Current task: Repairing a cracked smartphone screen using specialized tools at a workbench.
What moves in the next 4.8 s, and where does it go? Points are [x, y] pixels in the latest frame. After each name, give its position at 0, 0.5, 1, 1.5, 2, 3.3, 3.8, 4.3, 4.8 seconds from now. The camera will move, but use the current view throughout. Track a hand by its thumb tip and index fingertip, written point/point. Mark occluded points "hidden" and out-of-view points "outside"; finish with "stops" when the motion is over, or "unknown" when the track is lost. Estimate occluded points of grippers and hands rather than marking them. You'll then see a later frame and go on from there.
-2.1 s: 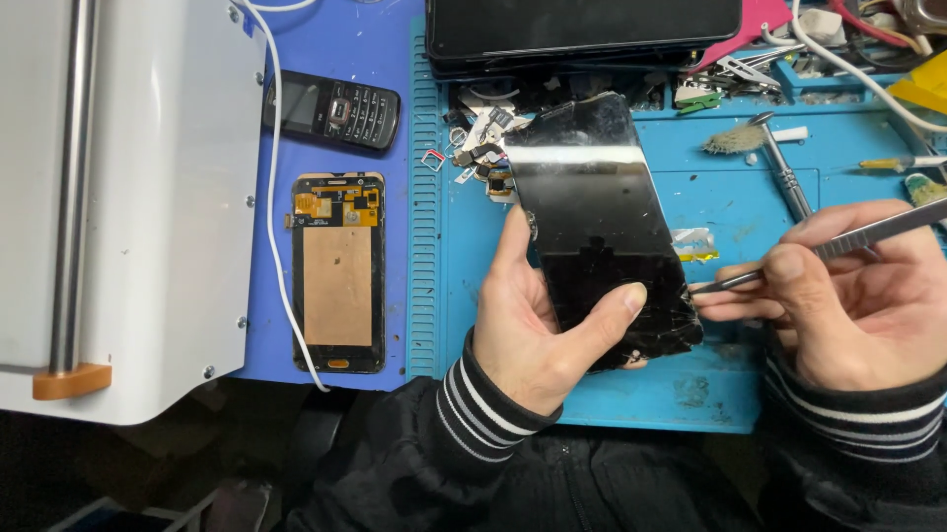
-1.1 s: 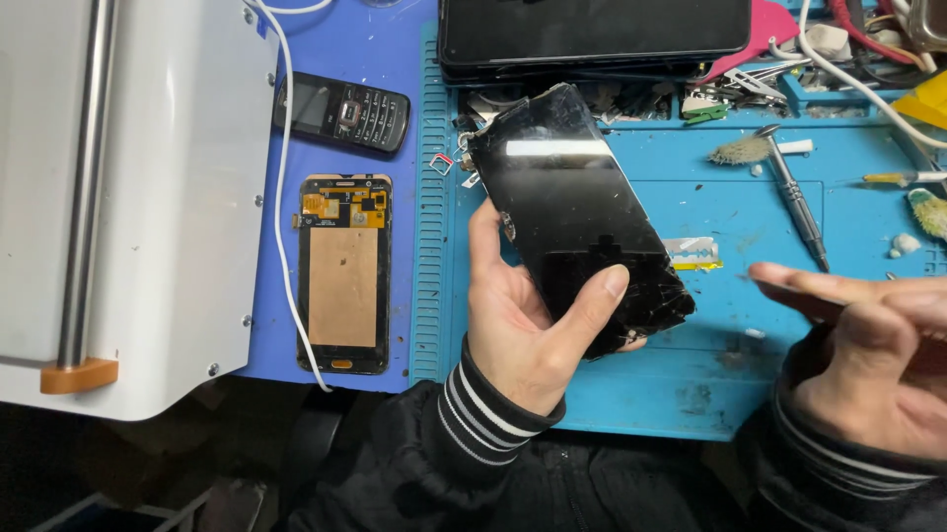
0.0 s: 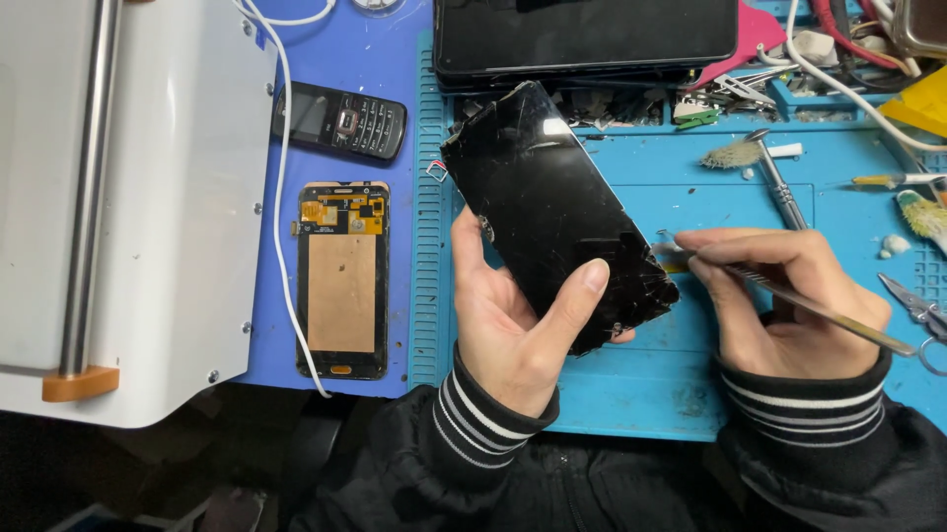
cracked black smartphone screen: [559, 219] [561, 223] [581, 225] [594, 229] [602, 236] [636, 259] stops
metal tweezers: [792, 299] [803, 263] [841, 265] [849, 272] [841, 277] [852, 278] stops
razor blade with yellow tape: [675, 256] [684, 271] [694, 272] stops
left hand: [599, 278]/[511, 175] [598, 282]/[514, 175] [612, 291]/[536, 181] [621, 305]/[552, 189] [625, 309]/[563, 197] [640, 340]/[598, 216] [644, 343]/[601, 219] stops
right hand: [697, 265]/[724, 254] [711, 243]/[715, 242] [832, 250]/[847, 238] [858, 268]/[880, 248] [801, 251]/[772, 246] [838, 265]/[876, 247] [838, 264]/[872, 246] [836, 261]/[868, 245] [831, 258]/[862, 246]

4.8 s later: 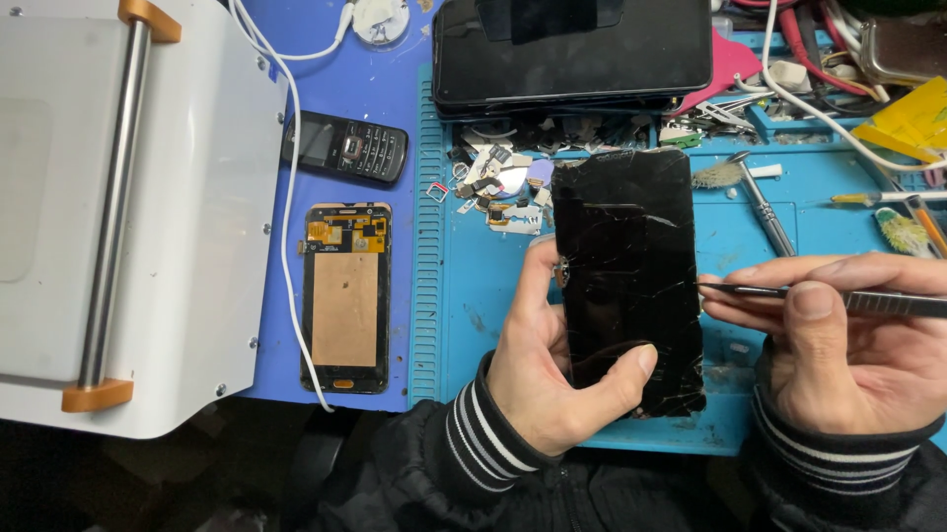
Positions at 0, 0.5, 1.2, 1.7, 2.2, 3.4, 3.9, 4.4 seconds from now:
cracked black smartphone screen: [629, 282] [628, 284] [626, 289] [623, 303] [481, 400] [674, 271] [558, 319] [533, 330]
metal tweezers: [836, 299] [831, 299] [834, 299] [870, 311] outside [896, 259] [702, 314] [840, 315]
left hand: [638, 363]/[597, 242] [635, 362]/[598, 240] [633, 366]/[596, 242] [631, 379]/[591, 259] [517, 479]/[445, 368] [534, 342]/[529, 284] unknown
right hand: [812, 279]/[841, 267] [807, 281]/[828, 273] [807, 281]/[839, 267] [809, 287]/[847, 270] outside [832, 279]/[825, 252] [664, 343]/[666, 286] [881, 289]/[761, 305]

